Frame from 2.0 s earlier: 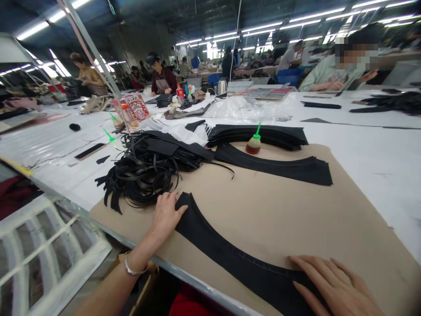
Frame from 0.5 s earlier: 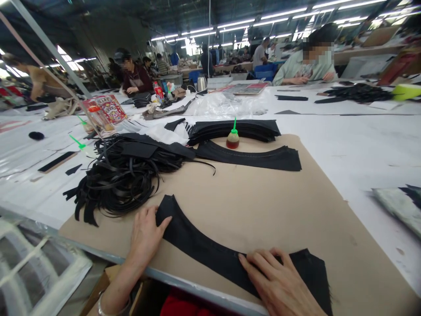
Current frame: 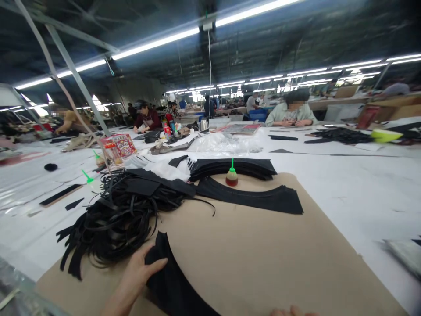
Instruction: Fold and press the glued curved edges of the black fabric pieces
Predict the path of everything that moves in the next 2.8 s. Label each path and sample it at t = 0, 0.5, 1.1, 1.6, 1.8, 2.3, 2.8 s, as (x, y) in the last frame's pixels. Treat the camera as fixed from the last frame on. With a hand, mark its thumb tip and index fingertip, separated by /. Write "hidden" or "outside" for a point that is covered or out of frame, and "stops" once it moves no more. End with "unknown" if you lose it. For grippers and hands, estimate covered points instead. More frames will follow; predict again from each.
curved black fabric piece: (194, 305) (246, 204) (232, 193) (266, 201) stops
left hand: (168, 256)/(167, 245) (205, 183)/(201, 180) (224, 196)/(224, 195) unknown

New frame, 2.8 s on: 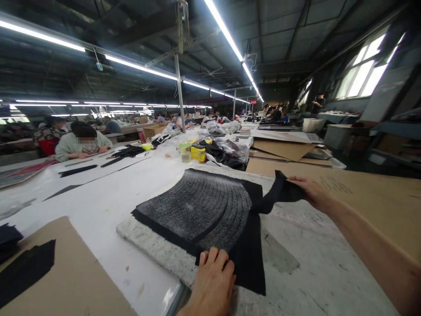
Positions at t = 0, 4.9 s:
right hand: (281, 182)/(281, 188) outside

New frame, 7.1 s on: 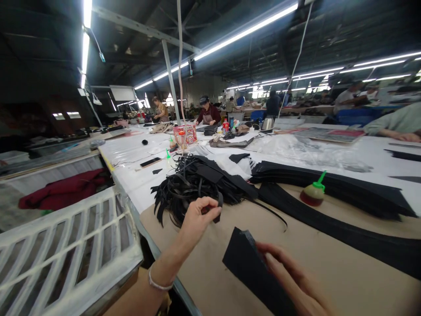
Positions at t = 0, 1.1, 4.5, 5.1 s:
curved black fabric piece: (276, 294) outside stops
thin black fabric strip: (218, 207) outside outside outside
left hand: (220, 210)/(219, 214) outside outside outside
right hand: (261, 249)/(252, 239) outside unknown

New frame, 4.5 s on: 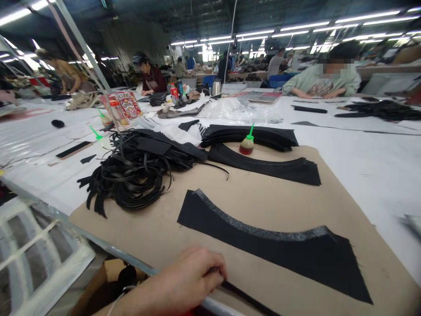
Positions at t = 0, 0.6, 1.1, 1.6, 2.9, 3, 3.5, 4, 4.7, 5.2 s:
thin black fabric strip: (253, 302) (260, 305) (272, 266) (257, 233) (266, 234) (266, 234) (266, 237) (262, 236) stops
left hand: (220, 277)/(231, 289) (231, 276)/(234, 287) (250, 252)/(249, 258) (240, 225)/(238, 228) (237, 223)/(235, 226) (238, 221)/(235, 225) (239, 224)/(239, 228) stops

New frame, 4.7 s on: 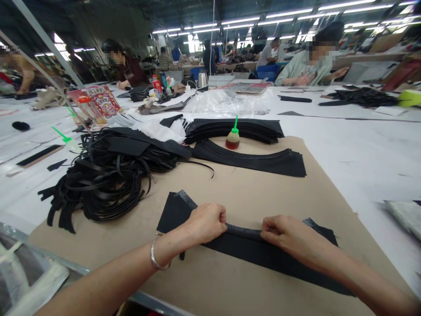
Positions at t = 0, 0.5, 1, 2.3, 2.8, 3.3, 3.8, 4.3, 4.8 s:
thin black fabric strip: (244, 235) (244, 235) (245, 236) (247, 236) (246, 235) (252, 238) stops
left hand: (221, 229)/(223, 228) (220, 227)/(224, 228) (221, 228)/(223, 229) (227, 229)/(228, 230) (227, 225)/(236, 219) (233, 249)/(263, 240) (241, 247)/(274, 240) (245, 245)/(273, 241) (254, 251)/(274, 242)
right hand: (263, 232)/(271, 244) (266, 232)/(272, 244) (264, 235)/(270, 245) (270, 234)/(277, 245) (271, 234)/(273, 241) (305, 239)/(311, 241) (313, 238)/(310, 238) (309, 234)/(313, 232) (314, 228)/(316, 227)

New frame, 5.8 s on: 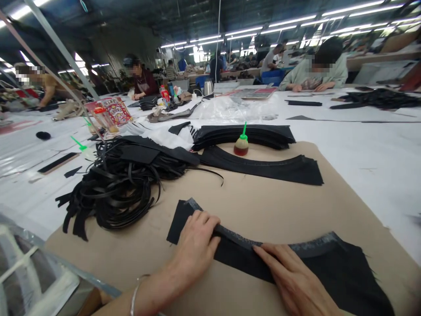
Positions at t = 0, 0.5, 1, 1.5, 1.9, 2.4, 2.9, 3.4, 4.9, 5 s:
thin black fabric strip: (258, 251) (259, 249) (258, 249) (254, 247) (248, 245) (246, 244) (244, 244) (242, 244) (239, 242) (239, 242)
left hand: (216, 235)/(225, 229) (215, 223)/(215, 226) (211, 222)/(212, 223) (212, 225)/(211, 220) (200, 213)/(203, 210) (199, 211)/(200, 207) (199, 211)/(197, 198) (185, 213)/(195, 210) (192, 208)/(197, 208) (192, 208)/(197, 209)
right hand: (279, 268)/(253, 250) (285, 272)/(252, 251) (279, 269)/(248, 249) (268, 265)/(239, 247) (239, 254)/(217, 233) (242, 254)/(218, 232) (218, 240)/(202, 218) (215, 236)/(200, 218) (206, 215)/(200, 214) (206, 215)/(199, 214)

